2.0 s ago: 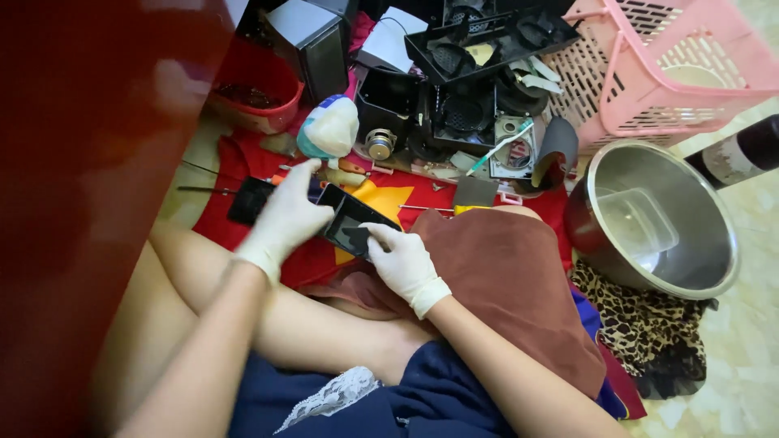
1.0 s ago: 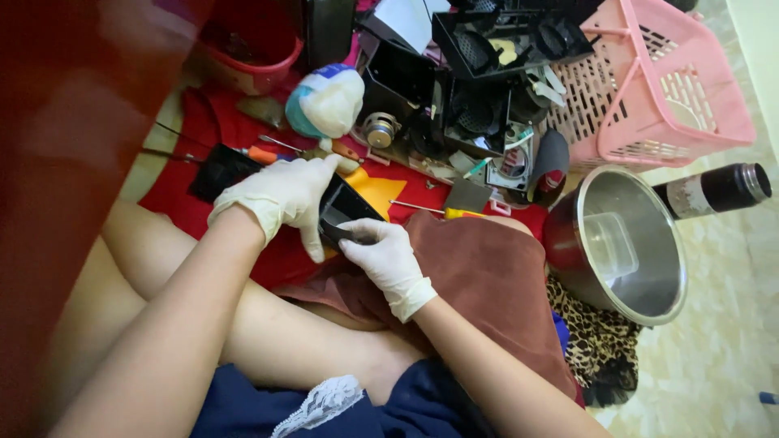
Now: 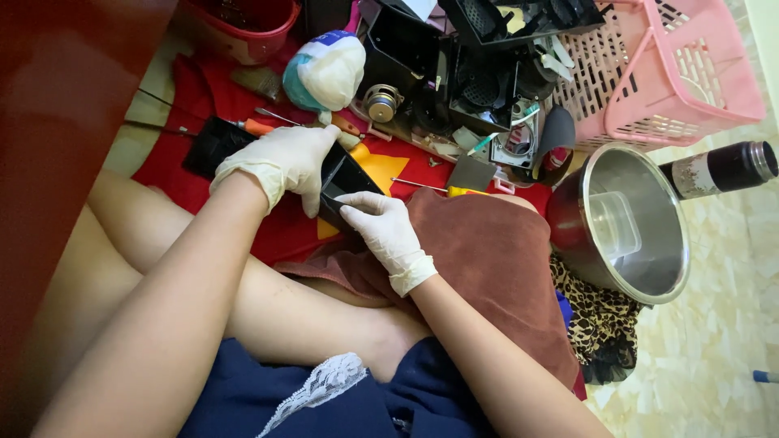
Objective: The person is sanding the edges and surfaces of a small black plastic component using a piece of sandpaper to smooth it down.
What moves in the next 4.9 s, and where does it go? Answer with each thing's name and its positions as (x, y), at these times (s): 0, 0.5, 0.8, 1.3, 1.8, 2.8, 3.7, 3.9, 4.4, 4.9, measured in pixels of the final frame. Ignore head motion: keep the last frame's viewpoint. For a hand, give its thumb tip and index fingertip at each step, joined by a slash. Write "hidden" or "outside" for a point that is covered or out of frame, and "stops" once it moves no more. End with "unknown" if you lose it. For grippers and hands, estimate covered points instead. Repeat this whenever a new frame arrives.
small piece of sandpaper: (335, 203) (332, 203) (334, 203) (336, 205) (337, 206) (332, 205) (335, 221) stops
left hand: (307, 217)/(331, 146) (309, 220)/(332, 145) (307, 220)/(331, 147) (307, 223)/(326, 152) (317, 223)/(346, 143) (329, 224)/(343, 150) (324, 236)/(313, 158) (326, 236)/(313, 159) (321, 237)/(305, 159) (326, 235)/(305, 155)

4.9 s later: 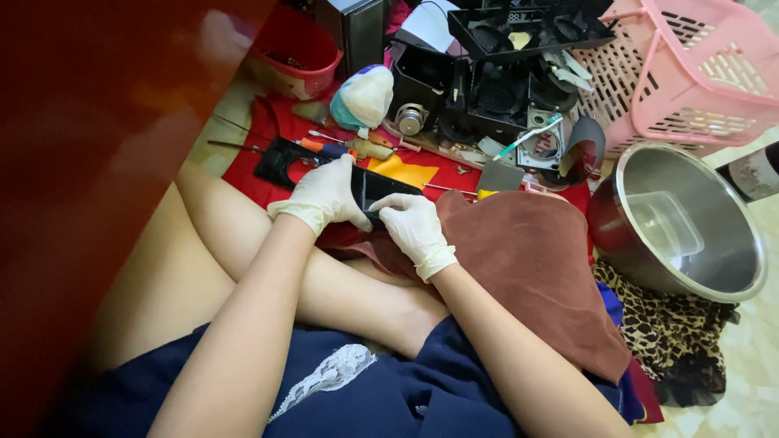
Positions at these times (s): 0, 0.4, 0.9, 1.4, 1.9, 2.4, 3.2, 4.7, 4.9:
right hand: (387, 218)/(372, 206) (380, 216)/(364, 211) (381, 210)/(364, 208) (385, 204)/(368, 198) (379, 215)/(363, 208) (386, 209)/(367, 202) (373, 214)/(361, 211) (377, 200)/(369, 196) (374, 208)/(366, 202)

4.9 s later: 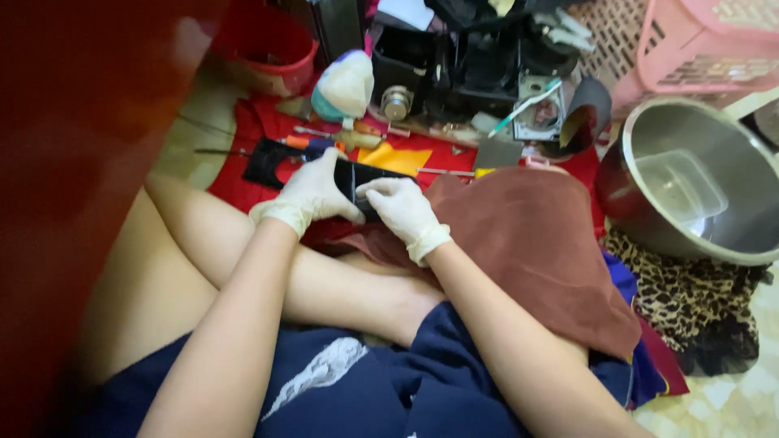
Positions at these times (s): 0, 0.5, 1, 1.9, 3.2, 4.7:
small black plastic speaker casing: (369, 191) (369, 187) (369, 191) (369, 188) (384, 178) (379, 187)
small piece of sandpaper: (364, 202) (365, 198) (365, 204) (370, 195) (380, 198) (376, 201)
left hand: (364, 221)/(347, 162) (364, 218)/(343, 160) (363, 221)/(347, 165) (363, 218)/(346, 159) (379, 212)/(353, 155) (380, 218)/(344, 173)
right hand: (365, 195)/(357, 189) (370, 188)/(360, 182) (367, 192)/(357, 187) (374, 181)/(365, 176) (380, 192)/(372, 186) (379, 195)/(375, 189)

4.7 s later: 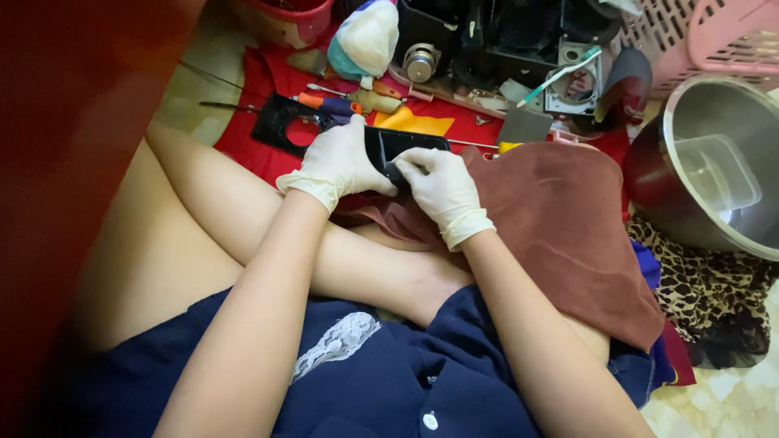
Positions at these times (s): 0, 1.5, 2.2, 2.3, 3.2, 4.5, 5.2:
small black plastic speaker casing: (398, 158) (400, 155) (400, 153) (401, 147) (413, 147) (426, 152) (433, 154)
small piece of sandpaper: (394, 173) (395, 162) (432, 143) (423, 142) (400, 158) (416, 145) (429, 154)
left hand: (398, 192)/(361, 141) (394, 181)/(367, 130) (400, 188)/(368, 129) (400, 181)/(375, 122) (411, 161)/(384, 129) (394, 155)/(396, 119) (397, 155)/(411, 119)
right hand: (398, 167)/(394, 159) (389, 166)/(388, 174) (451, 120)/(440, 129) (439, 120)/(430, 131) (409, 141)/(418, 134) (402, 149)/(410, 138) (410, 152)/(417, 146)

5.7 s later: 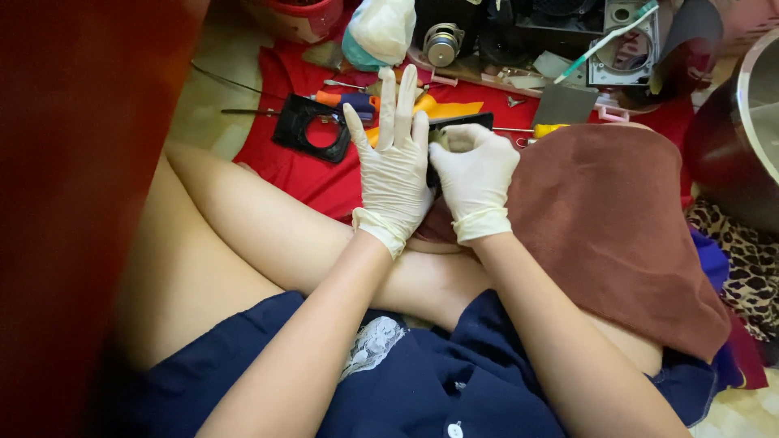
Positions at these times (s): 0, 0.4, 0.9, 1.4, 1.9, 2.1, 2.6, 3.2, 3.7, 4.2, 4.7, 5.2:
left hand: (422, 147)/(419, 117) (415, 142)/(416, 113) (421, 151)/(422, 108) (413, 138)/(419, 107) (417, 143)/(416, 102) (417, 142)/(417, 99) (434, 134)/(415, 104) (435, 134)/(416, 105) (422, 140)/(415, 106) (420, 128)/(422, 108) (421, 127)/(423, 108) (426, 133)/(420, 107)
right hand: (435, 145)/(446, 136) (429, 147)/(442, 141) (434, 141)/(444, 129) (426, 151)/(433, 141) (422, 143)/(437, 125) (423, 142)/(436, 127) (430, 129)/(446, 118) (435, 129)/(450, 119) (423, 137)/(437, 125) (424, 142)/(434, 134) (424, 142)/(436, 132) (426, 133)/(438, 130)

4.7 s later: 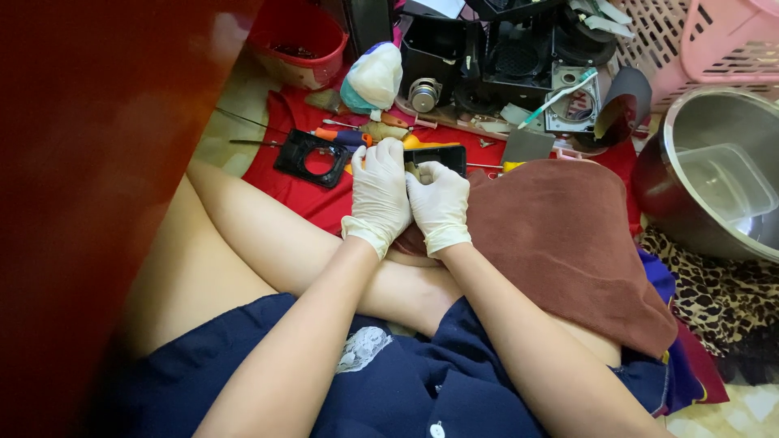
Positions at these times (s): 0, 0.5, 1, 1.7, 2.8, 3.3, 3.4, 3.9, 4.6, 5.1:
small black plastic speaker casing: (431, 172) (431, 172) (431, 171) (430, 172) (436, 169) (475, 139) (482, 118) (464, 81) (502, 85) (515, 71)
small piece of sandpaper: (419, 173) (419, 168) (415, 174) (413, 175) (417, 176) (450, 134) (457, 115) (440, 79) (494, 77) (496, 84)
left hand: (403, 162)/(405, 146) (408, 168)/(402, 146) (403, 166)/(402, 145) (398, 164)/(401, 149) (399, 180)/(405, 146) (440, 155)/(432, 115) (450, 163)/(435, 97) (365, 136)/(364, 81) (442, 114)/(424, 64) (455, 97)/(503, 43)
right hand: (406, 176)/(416, 168) (408, 168)/(418, 165) (403, 174)/(411, 166) (403, 183)/(411, 172) (405, 182)/(415, 171) (436, 142)/(445, 133) (449, 127)/(455, 116) (435, 91)/(440, 80) (488, 89)/(493, 79) (489, 100)/(493, 92)

